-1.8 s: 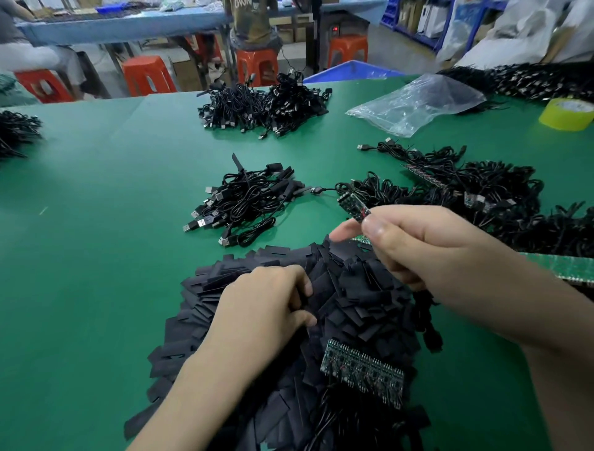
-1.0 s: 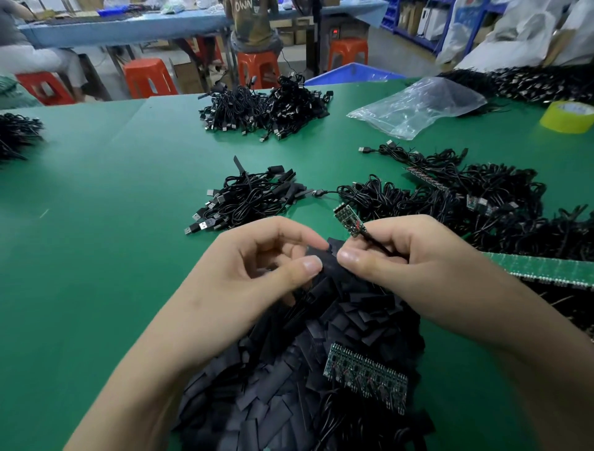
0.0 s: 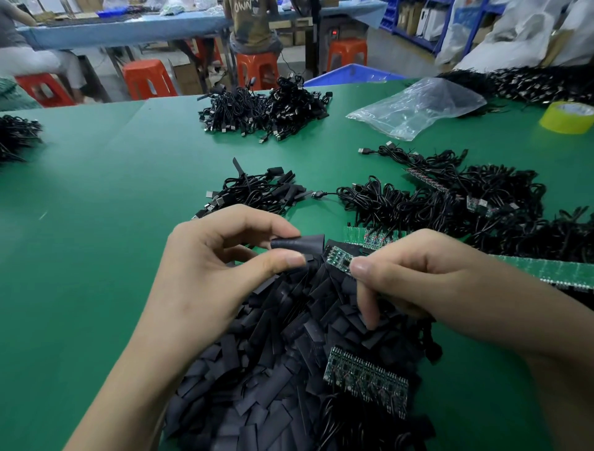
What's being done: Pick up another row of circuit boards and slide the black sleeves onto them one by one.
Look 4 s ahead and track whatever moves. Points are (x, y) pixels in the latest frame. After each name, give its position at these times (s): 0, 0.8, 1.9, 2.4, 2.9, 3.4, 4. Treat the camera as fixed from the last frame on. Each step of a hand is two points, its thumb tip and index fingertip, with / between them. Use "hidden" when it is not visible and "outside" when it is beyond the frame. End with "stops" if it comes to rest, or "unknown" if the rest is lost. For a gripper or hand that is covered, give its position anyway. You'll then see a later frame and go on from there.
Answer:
black USB cable with small circuit board: (343, 260) (347, 259) (337, 294) (336, 257) (329, 233) (329, 238) (329, 228)
black sleeve: (299, 245) (305, 250) (313, 293) (308, 261) (298, 243) (306, 248) (304, 241)
left hand: (301, 259)/(296, 236) (311, 262)/(316, 233) (331, 309)/(338, 283) (326, 274)/(329, 249) (322, 252)/(318, 234) (326, 257)/(327, 234) (324, 248)/(323, 226)
right hand: (352, 258)/(362, 324) (354, 257)/(380, 329) (344, 291)/(395, 348) (346, 251)/(353, 274) (345, 237)/(351, 245) (345, 241)/(342, 247) (348, 236)/(349, 238)

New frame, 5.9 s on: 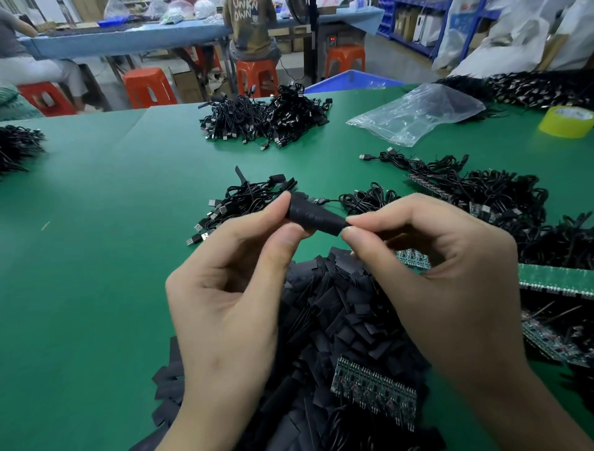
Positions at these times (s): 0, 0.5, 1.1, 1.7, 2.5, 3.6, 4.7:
row of green circuit boards with cables: (374, 392) (374, 392) (374, 392) (388, 397) (414, 405) (342, 405) (342, 405)
black USB cable with small circuit board: (351, 229) (355, 249) (289, 235) (248, 241) (248, 241) hidden hidden
black sleeve: (316, 216) (332, 175) hidden hidden hidden hidden hidden
black USB cable with small circuit board: hidden hidden hidden hidden (368, 411) (352, 239) (374, 247)
left hand: (304, 195)/(302, 159) (357, 271)/(372, 272) (308, 243)/(304, 240) (362, 389)/(352, 370) (379, 386)/(378, 385) (326, 238)/(335, 243) (350, 306)/(351, 302)
right hand: (352, 226)/(349, 229) (366, 214)/(380, 211) (438, 193)/(447, 175) (367, 363)/(367, 344) (377, 407)/(427, 382) (370, 250)/(369, 295) (385, 242)/(393, 273)

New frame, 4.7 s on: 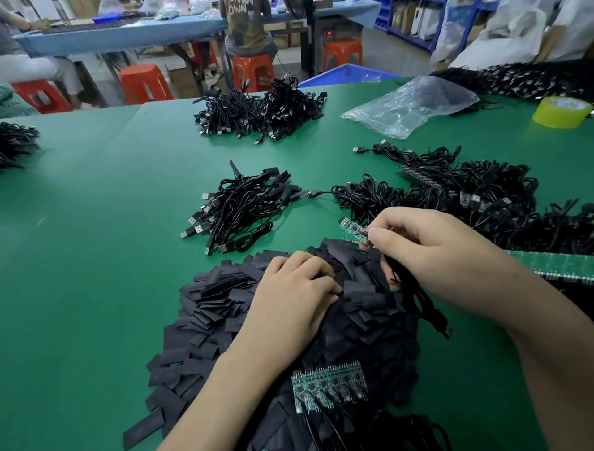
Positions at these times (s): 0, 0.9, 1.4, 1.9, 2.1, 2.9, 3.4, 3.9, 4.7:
black USB cable with small circuit board: (360, 233) (366, 229) (346, 240) (355, 234) (344, 232) (345, 266) (337, 258) (374, 253) (350, 246)
black sleeve: hidden (318, 252) (325, 255) (306, 238) (309, 238) (325, 271) (320, 263) (328, 264) (326, 252)
left hand: (340, 294)/(341, 290) (313, 255)/(302, 260) (333, 261)/(325, 240) (308, 246)/(307, 233) (309, 244)/(308, 231) (326, 281)/(326, 261) (320, 272)/(319, 254) (327, 271)/(330, 248) (324, 259)/(322, 239)
right hand: (370, 228)/(378, 258) (354, 236)/(380, 267) (341, 255)/(353, 273) (367, 212)/(360, 263) (354, 231)/(372, 267) (351, 256)/(380, 279) (346, 249)/(368, 277) (342, 252)/(364, 279) (346, 256)/(353, 271)

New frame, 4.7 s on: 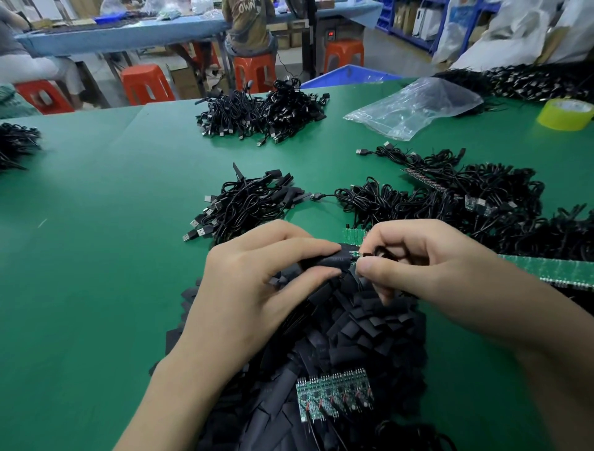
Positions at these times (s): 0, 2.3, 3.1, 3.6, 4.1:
black USB cable with small circuit board: (360, 256) (371, 270) (331, 221) (244, 230) (244, 230)
black sleeve: (332, 259) (333, 229) (363, 161) hidden hidden
left hand: (331, 266)/(328, 246) (324, 240)/(306, 209) (329, 252)/(330, 236) (329, 330)/(306, 323) (329, 411)/(311, 389)
right hand: (353, 263)/(360, 279) (357, 246)/(354, 267) (404, 188)/(379, 176) (375, 239)/(359, 242) (330, 380)/(329, 358)

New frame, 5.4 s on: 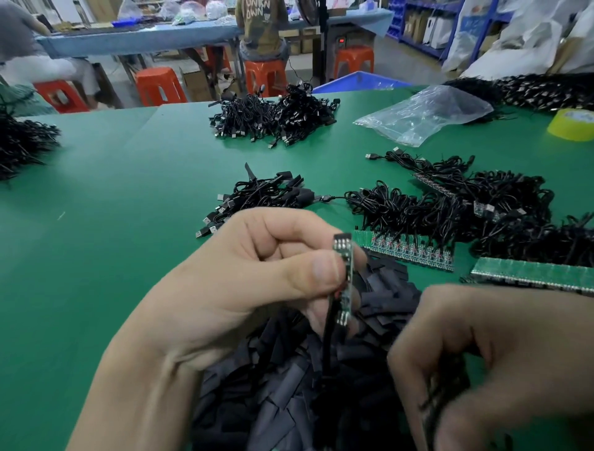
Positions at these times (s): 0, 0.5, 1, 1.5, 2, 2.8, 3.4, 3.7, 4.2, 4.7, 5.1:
black USB cable with small circuit board: (343, 284) (343, 244) (384, 201) (391, 207) (371, 228) (386, 228) (384, 245) (382, 252) (377, 255) (384, 258) (375, 242)
black sleeve: hidden hidden hidden hidden (341, 264) (334, 233) (341, 242) (344, 250) (344, 256) (355, 260) (341, 245)
left hand: (350, 263)/(361, 263) (340, 237)/(342, 232) (341, 293)/(344, 268) (329, 319)/(329, 306) (319, 265)/(328, 270) (338, 246)/(336, 228) (342, 256)/(345, 238) (348, 268)/(348, 248) (355, 278)/(352, 253) (359, 282)/(360, 256) (356, 260)/(351, 243)

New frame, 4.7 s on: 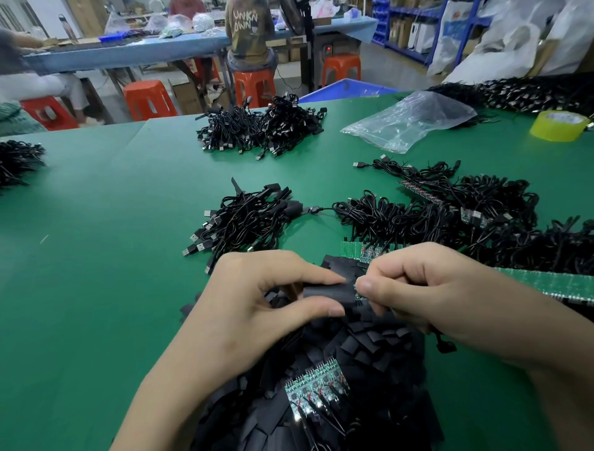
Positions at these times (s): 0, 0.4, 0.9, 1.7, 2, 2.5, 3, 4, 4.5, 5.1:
row of green circuit boards with cables: (316, 387) (316, 387) (316, 387) (316, 387) (316, 387) (316, 387) (316, 387) (326, 389) (361, 356) (358, 363)
black USB cable with small circuit board: (358, 291) (349, 273) (401, 273) (397, 289) (387, 291) (370, 269) (267, 207) (259, 233) stops
black sleeve: (329, 293) (316, 276) (327, 281) (333, 241) (332, 239) (338, 204) (289, 189) (295, 200) stops
left hand: (342, 306)/(343, 277) (338, 283)/(333, 265) (349, 287)/(347, 265) (315, 247)/(299, 219) (324, 248)/(308, 219) (389, 300)/(391, 272) (270, 213)/(257, 198) (333, 381)/(330, 345) (351, 367)/(340, 372) (338, 373)/(342, 371)
right hand: (348, 282)/(383, 321) (356, 272)/(359, 293) (353, 278)/(363, 297) (359, 250)/(358, 276) (357, 252)/(350, 273) (359, 230)/(346, 244) (384, 216)/(374, 198) (335, 395)/(339, 336) (344, 355)/(353, 351) (342, 362)/(356, 361)

